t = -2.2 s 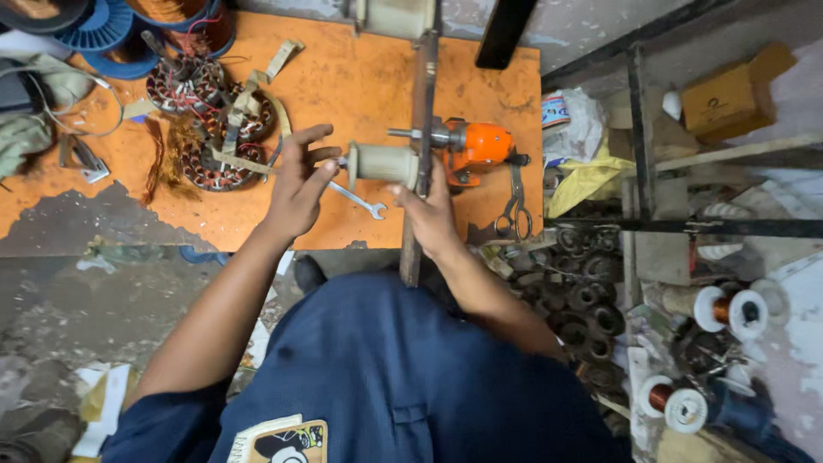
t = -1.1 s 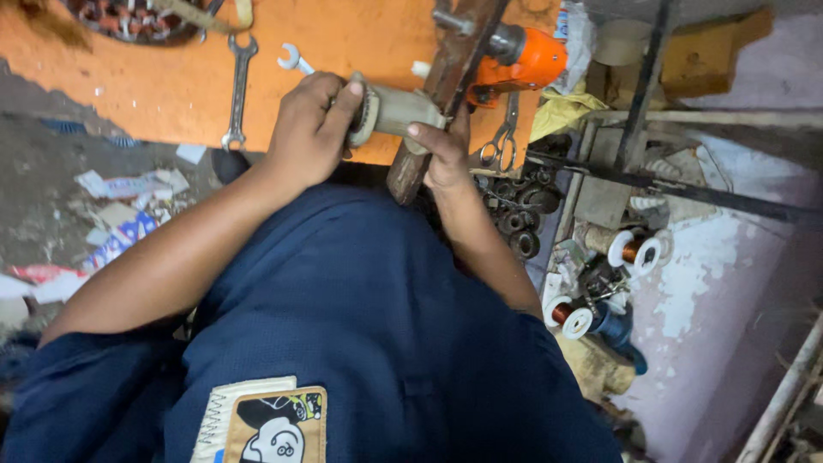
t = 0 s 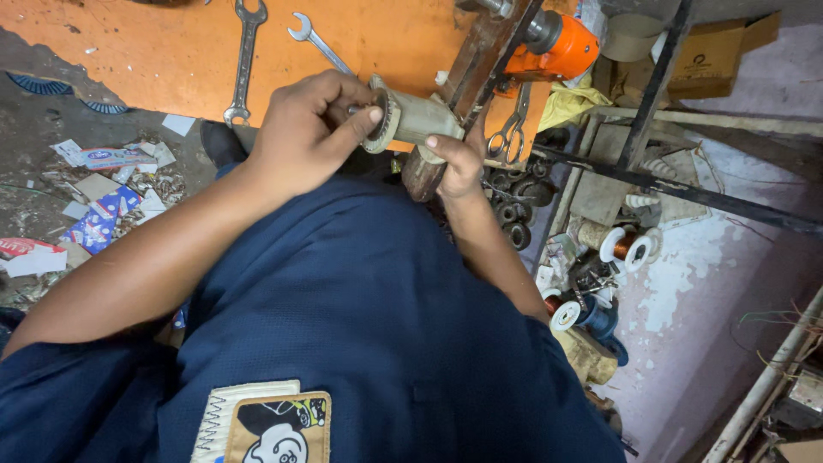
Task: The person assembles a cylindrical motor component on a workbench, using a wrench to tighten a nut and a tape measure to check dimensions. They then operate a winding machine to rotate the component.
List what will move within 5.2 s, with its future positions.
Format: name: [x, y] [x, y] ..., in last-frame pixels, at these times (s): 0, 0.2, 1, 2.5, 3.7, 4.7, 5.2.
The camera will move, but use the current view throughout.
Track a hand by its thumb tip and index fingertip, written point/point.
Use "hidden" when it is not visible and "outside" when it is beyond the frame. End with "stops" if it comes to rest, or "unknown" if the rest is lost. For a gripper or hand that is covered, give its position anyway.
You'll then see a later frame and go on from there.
cream plastic spool: [414, 121] [415, 120] [418, 118] [411, 116] [418, 118] [435, 138] [401, 12]
rusty slotted metal winding bar: [502, 19] [504, 18] [517, 7] [506, 8] [517, 10] [511, 10] [528, 24]
left hand: [371, 117]/[365, 103] [374, 114]/[369, 103] [383, 105]/[357, 113] [371, 113]/[367, 92] [381, 107]/[363, 108] [312, 96]/[274, 69] [253, 65]/[232, 55]
right hand: [438, 142]/[451, 80] [435, 140]/[449, 82] [443, 143]/[456, 73] [436, 144]/[451, 74] [444, 145]/[451, 79] [484, 136]/[464, 94] [418, 138]/[446, 88]

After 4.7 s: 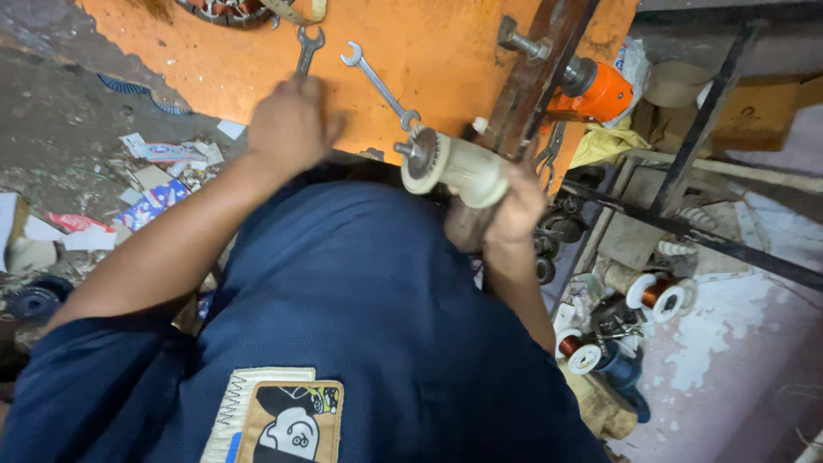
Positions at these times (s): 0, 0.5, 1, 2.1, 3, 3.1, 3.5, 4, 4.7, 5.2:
cream plastic spool: [460, 167] [443, 49] [453, 157] [472, 178] [462, 167] [462, 167] [463, 174] [456, 171] [456, 162] [460, 162]
rusty slotted metal winding bar: [547, 54] [565, 67] [567, 64] [572, 83] [565, 71] [566, 70] [574, 84] [569, 81] [559, 83] [560, 84]
shiny silver wrench: [381, 86] [381, 86] [381, 86] [381, 86] [381, 86] [381, 86] [381, 86] [392, 97] [440, 170] [445, 192]
left hand: [351, 119]/[321, 93] [303, 88]/[286, 77] [359, 164]/[373, 124] [419, 163]/[431, 133] [447, 177]/[419, 141] [443, 177]/[419, 142] [436, 179]/[419, 142] [430, 177]/[413, 140] [435, 173]/[415, 115] [440, 171]/[416, 114]
right hand: [508, 170]/[493, 128] [447, 165]/[479, 121] [463, 187]/[488, 131] [494, 207]/[499, 165] [475, 191]/[495, 139] [475, 193]/[495, 141] [425, 158]/[447, 136] [423, 157]/[429, 129] [467, 222]/[467, 191] [468, 235]/[470, 191]

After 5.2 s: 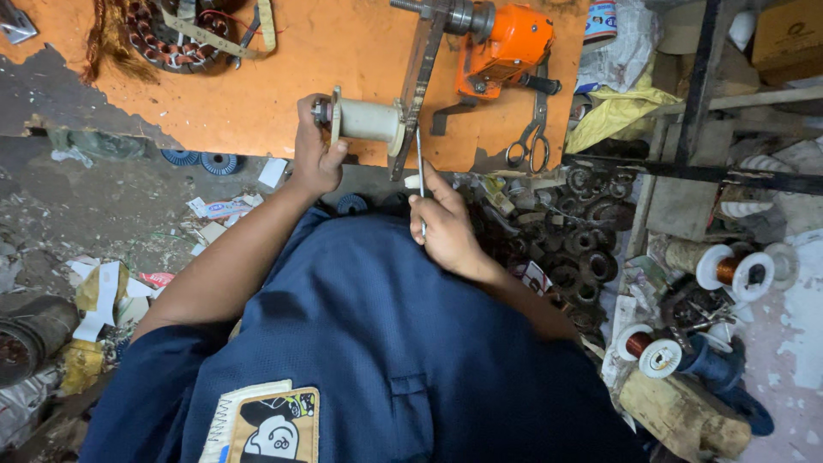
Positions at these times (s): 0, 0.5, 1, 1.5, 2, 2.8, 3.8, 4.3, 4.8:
cream plastic spool: [366, 121] [366, 122] [375, 125] [370, 127] [371, 126] [375, 135] [375, 135] [375, 135] [358, 131]
dark steel wrench: hidden hidden hidden hidden hidden [303, 186] [316, 81] [284, 95] [274, 73]
shiny silver wrench: [420, 177] [422, 162] [418, 143] [421, 145] [425, 146] hidden hidden hidden [278, 59]
left hand: [350, 135]/[328, 89] [350, 135]/[330, 94] [337, 123]/[320, 128] [371, 158]/[311, 119] [375, 171]/[309, 107] [325, 160]/[324, 141] [316, 21]/[324, 46] [298, 91]/[295, 86] [307, 130]/[310, 127]
right hand: [414, 201]/[412, 159] [413, 182]/[411, 148] [389, 153]/[401, 138] [392, 169]/[402, 143] [410, 185]/[409, 158] [388, 119]/[405, 98] [396, 138]/[397, 121] [412, 94]/[391, 86] [415, 139]/[411, 92]

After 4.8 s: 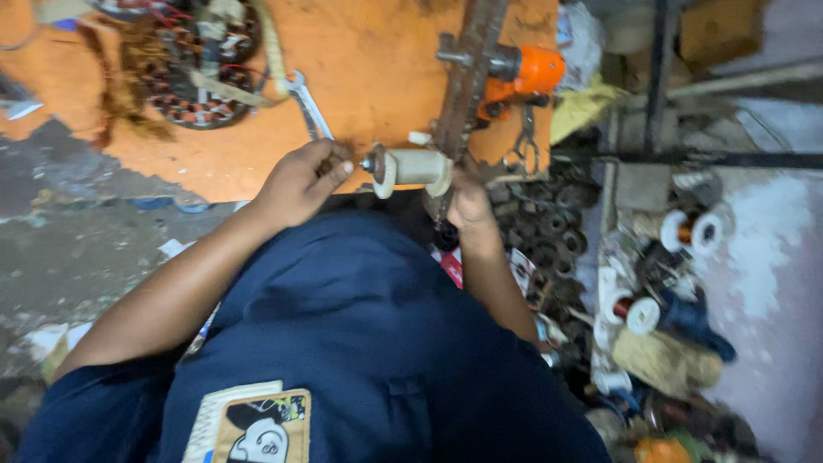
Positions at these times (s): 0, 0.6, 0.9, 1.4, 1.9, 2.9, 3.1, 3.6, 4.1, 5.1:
cream plastic spool: [413, 170] [421, 159] [422, 148] stops
beige tape measure: [229, 67] [229, 67] [229, 67] [229, 67] [229, 67] [229, 67] [229, 67] [229, 67] [229, 67] outside
left hand: [349, 170]/[346, 166] [391, 159]/[387, 163] [394, 140]/[374, 154] [393, 151]/[384, 145] [392, 146]/[385, 152] [380, 162]/[374, 149] [390, 150]/[390, 143] [386, 148]/[385, 143] [376, 160]/[376, 147] unknown
right hand: [452, 167]/[435, 124] [459, 181]/[459, 128] [461, 167]/[452, 118] [464, 169]/[451, 125] [461, 169]/[454, 119] [460, 168]/[443, 118] [461, 168]/[442, 122] [459, 166]/[436, 127] [461, 165]/[436, 131] [482, 124]/[535, 80]

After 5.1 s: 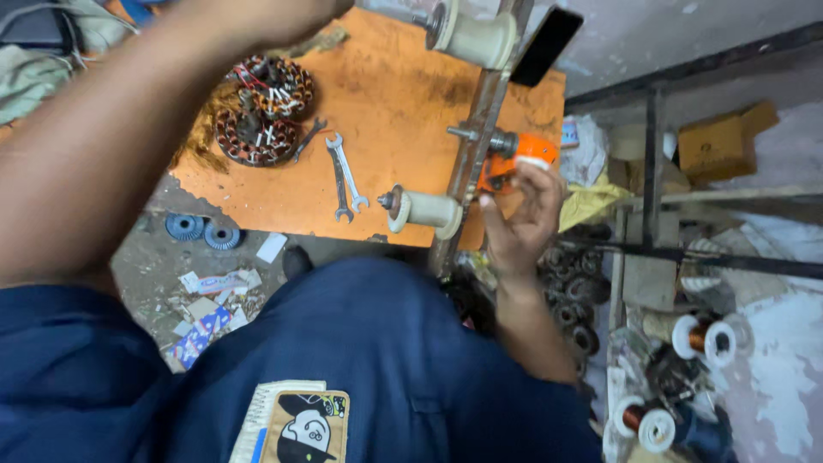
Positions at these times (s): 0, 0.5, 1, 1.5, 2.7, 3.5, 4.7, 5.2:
beige tape measure: [294, 34] outside outside [190, 83] [437, 122] [451, 127] [440, 128] [446, 137]
right hand: [482, 194]/[529, 163] outside outside outside [467, 33]/[465, 13] [472, 48]/[480, 23] [464, 46]/[469, 17] unknown

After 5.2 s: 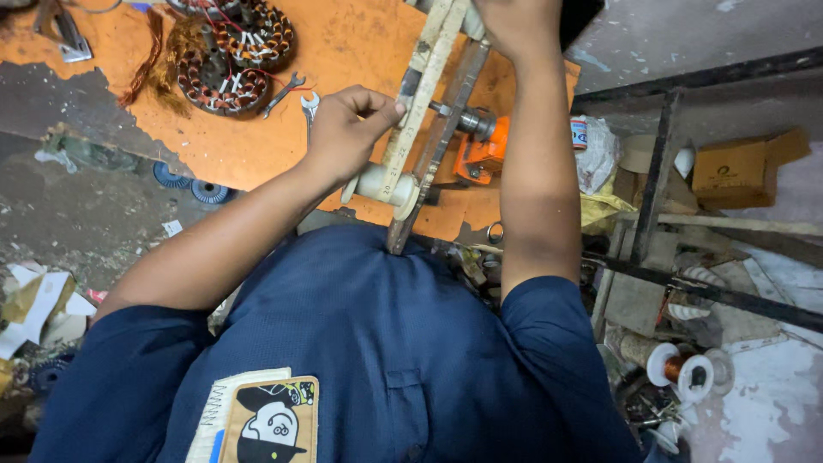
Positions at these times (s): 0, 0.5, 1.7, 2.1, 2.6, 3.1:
rusty slotted metal winding bar: [450, 110] [455, 111] [468, 96] [470, 102] [459, 124] [461, 118]
beige tape measure: [418, 103] [422, 94] [439, 86] [439, 92] [429, 126] [429, 126]
left hand: [400, 108]/[397, 116] [392, 73]/[371, 52] outside outside [366, 207]/[369, 158] [380, 198]/[372, 168]

